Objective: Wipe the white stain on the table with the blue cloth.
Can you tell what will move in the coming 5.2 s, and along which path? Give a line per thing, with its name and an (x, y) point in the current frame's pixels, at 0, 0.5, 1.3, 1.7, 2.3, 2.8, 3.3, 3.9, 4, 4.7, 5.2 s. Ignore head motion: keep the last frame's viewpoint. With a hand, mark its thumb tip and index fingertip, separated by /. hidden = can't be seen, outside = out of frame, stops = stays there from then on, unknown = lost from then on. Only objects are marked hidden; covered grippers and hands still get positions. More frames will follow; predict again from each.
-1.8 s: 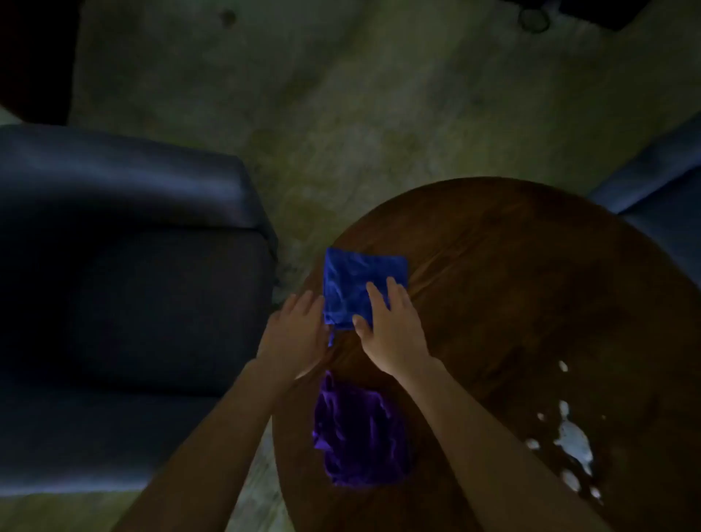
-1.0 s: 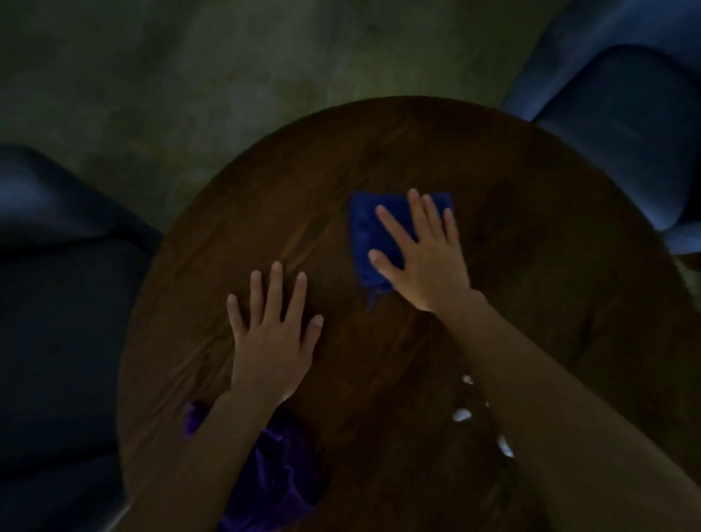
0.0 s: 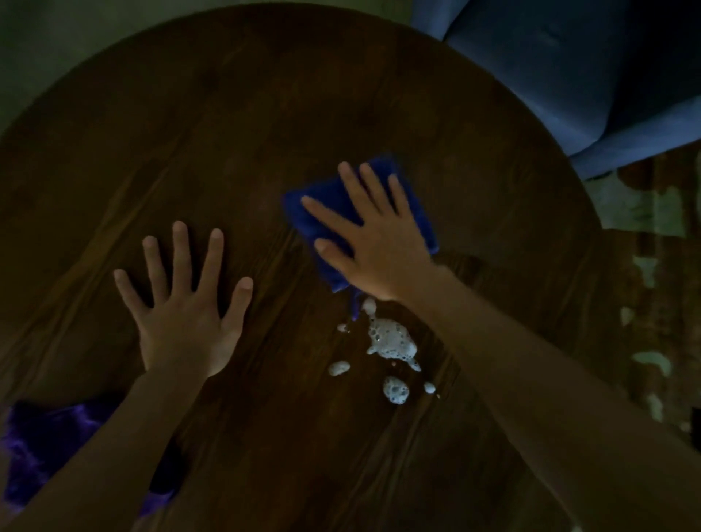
folded blue cloth: (361, 223) (343, 248) (327, 266) (487, 202) (453, 334) (443, 251) (495, 202) (439, 182) (482, 200) (368, 238) (349, 264)
left hand: (244, 279)/(210, 230) (243, 278)/(208, 230) (242, 277)/(208, 230) (244, 278)/(209, 231) (244, 278)/(210, 231) (242, 308)/(214, 263) (240, 308)/(215, 262) (234, 309)/(215, 264) stops
right hand: (322, 240)/(314, 194) (299, 270)/(293, 223) (292, 300)/(275, 256) (455, 203)/(472, 155) (415, 320)/(440, 279) (405, 242)/(422, 201) (462, 193)/(479, 150) (414, 184)/(410, 141) (450, 209)/(456, 162) (340, 254)/(330, 205) (321, 285)/(305, 235)

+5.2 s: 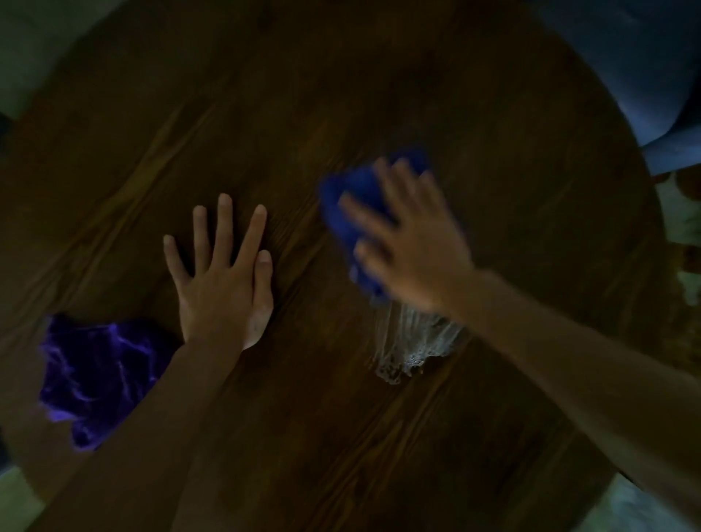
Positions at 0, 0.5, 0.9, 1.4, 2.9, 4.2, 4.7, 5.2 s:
folded blue cloth: (389, 223) (521, 215) (420, 221) (458, 252) (479, 209) (408, 460) (435, 383) (515, 237)
left hand: (266, 251)/(252, 206) (267, 251)/(252, 207) (268, 253)/(254, 207) (252, 248)/(246, 207) (242, 255)/(227, 211) (240, 254)/(226, 210) (238, 254)/(225, 212) (192, 242)/(179, 192)
right hand: (358, 242)/(348, 189) (489, 213)/(504, 166) (396, 226)/(401, 177) (425, 256)/(430, 203) (448, 214)/(452, 160) (418, 500)/(367, 474) (427, 427)/(396, 384) (468, 227)/(507, 191)

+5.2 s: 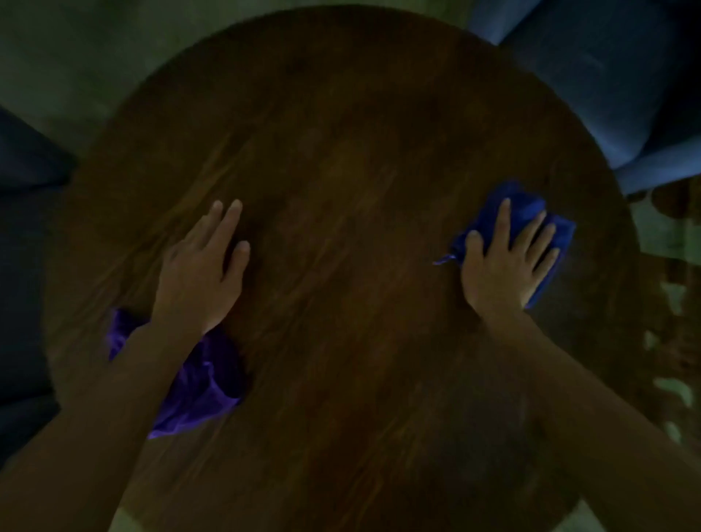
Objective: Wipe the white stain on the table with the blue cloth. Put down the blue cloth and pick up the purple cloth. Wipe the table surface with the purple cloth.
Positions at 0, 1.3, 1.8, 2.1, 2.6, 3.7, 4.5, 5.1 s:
folded blue cloth: (513, 243) (141, 236) stops
crumpled purple cloth: (188, 375) (117, 382) (242, 285) (232, 179) (414, 155) (538, 277) (400, 459) (414, 215)
left hand: (246, 244)/(234, 203) (110, 356)/(86, 320) (215, 342)/(193, 306) (214, 343)/(191, 305) (219, 344)/(200, 307) (300, 286)/(281, 247) stops
right hand: (473, 233)/(505, 204) (134, 406)/(115, 350) (272, 303)/(233, 279) (215, 199)/(211, 152) (379, 161)/(404, 130) (515, 285)/(516, 253) (357, 502)/(345, 443) (383, 244)/(379, 201)

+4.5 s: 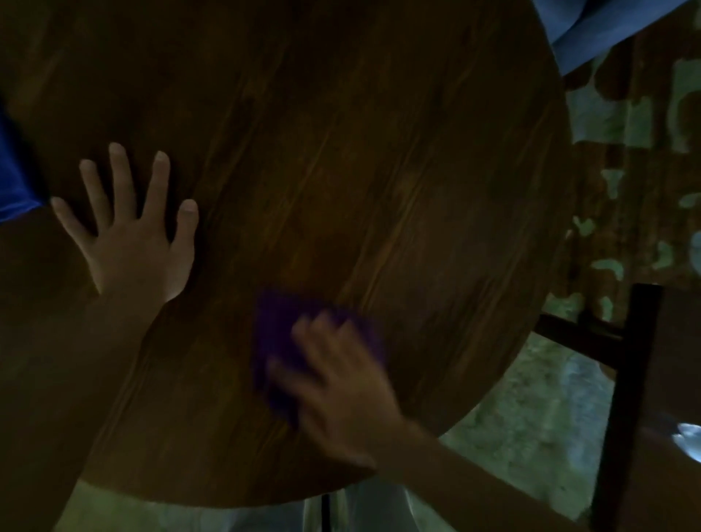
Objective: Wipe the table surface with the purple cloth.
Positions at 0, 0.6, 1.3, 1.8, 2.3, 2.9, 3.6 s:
crumpled purple cloth: (315, 354) (309, 93) (266, 163) (455, 124) (510, 124) (426, 167) (6, 294)
left hand: (191, 201)/(156, 156) (185, 202)/(150, 153) (186, 203)/(155, 158) (185, 200)/(153, 157) (181, 199)/(152, 154) (56, 337)/(33, 295) (26, 411)/outside
right hand: (297, 407)/(275, 356) (283, 137)/(269, 82) (269, 213)/(230, 164) (412, 154)/(426, 110) (470, 136)/(497, 97) (390, 198)/(401, 148) (14, 357)/outside

